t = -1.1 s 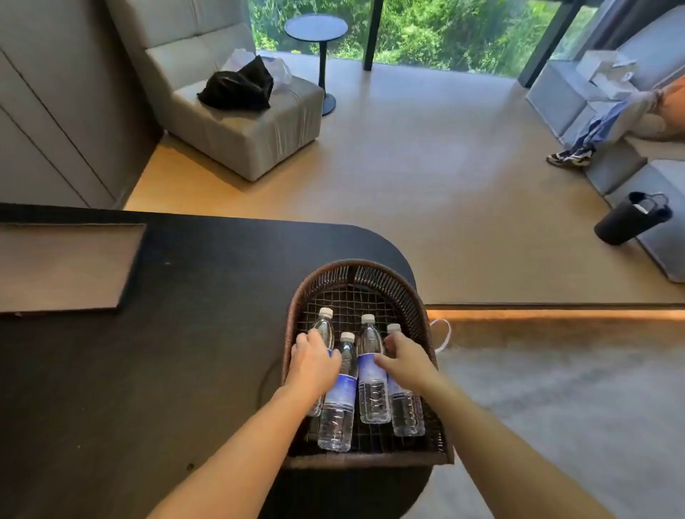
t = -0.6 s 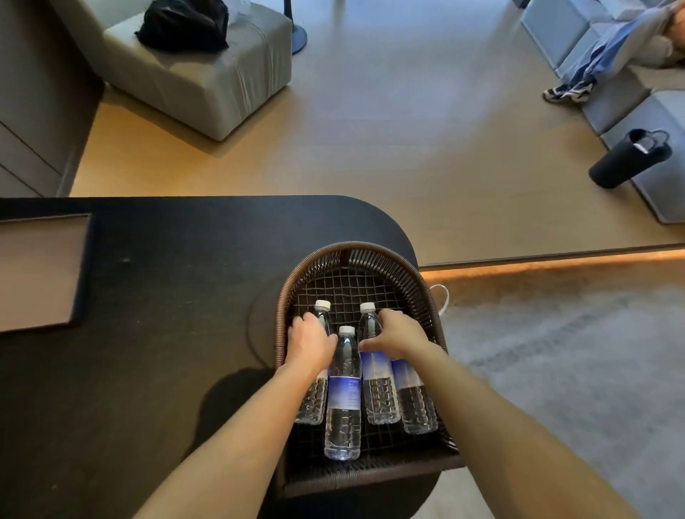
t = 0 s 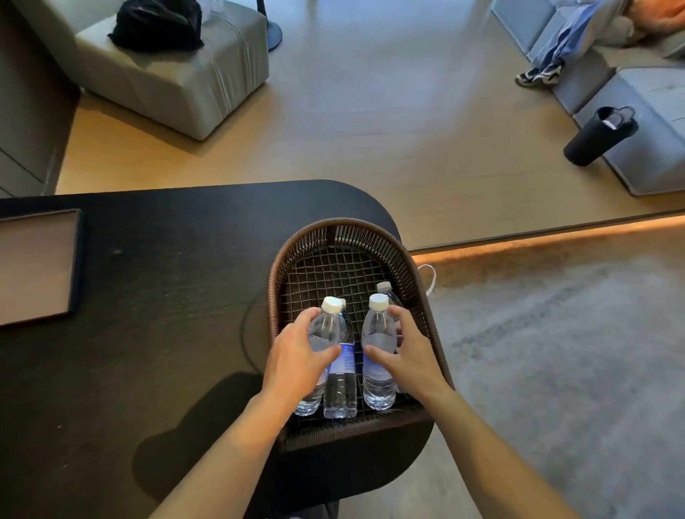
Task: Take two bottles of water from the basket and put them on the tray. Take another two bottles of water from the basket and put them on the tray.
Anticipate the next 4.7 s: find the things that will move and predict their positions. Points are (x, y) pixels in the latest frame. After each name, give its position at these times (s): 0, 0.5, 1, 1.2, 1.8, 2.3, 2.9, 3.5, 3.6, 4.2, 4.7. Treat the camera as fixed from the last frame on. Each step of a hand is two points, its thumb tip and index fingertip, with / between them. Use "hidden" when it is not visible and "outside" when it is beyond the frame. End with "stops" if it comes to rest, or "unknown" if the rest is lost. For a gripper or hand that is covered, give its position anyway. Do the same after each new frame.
clear water bottle with blue label: (319, 353) (319, 371) (193, 424) (103, 438) outside outside outside outside outside outside outside
clear water bottle with blue label: (379, 351) (373, 378) (243, 476) (149, 481) outside outside outside outside outside outside outside
left hand: (340, 346)/(319, 307) (338, 394)/(322, 346) (191, 481)/(154, 423) (79, 502)/(24, 456) outside outside outside outside outside outside outside
right hand: (365, 351)/(380, 313) (353, 392)/(384, 351) (220, 479)/(235, 463) (120, 501)/(135, 452) outside outside outside outside outside outside (38, 371)/(70, 351)

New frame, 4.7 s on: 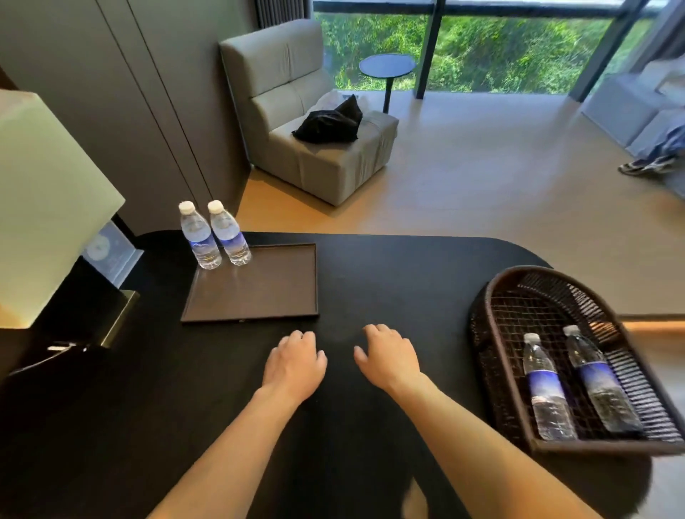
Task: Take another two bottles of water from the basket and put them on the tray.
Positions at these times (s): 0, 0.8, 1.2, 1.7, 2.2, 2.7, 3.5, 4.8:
clear water bottle with blue label: (546, 387) (546, 387) (546, 387) (543, 386) (567, 375) (587, 379) (300, 406) (188, 259)
clear water bottle with blue label: (599, 379) (599, 379) (599, 379) (575, 382) (601, 373) (633, 384) (381, 381) (221, 260)
left hand: (322, 347)/(315, 340) (565, 390)/(556, 380) (567, 367)/(531, 350) (555, 366)/(529, 357) (582, 370)/(563, 347) (603, 386)/(575, 342) (323, 403)/(295, 368) (204, 266)/(187, 244)
right hand: (356, 345)/(365, 336) (602, 393)/(609, 391) (597, 370)/(604, 366) (558, 364)/(573, 359) (591, 363)/(602, 352) (621, 392)/(653, 360) (365, 393)/(386, 352) (209, 266)/(226, 244)

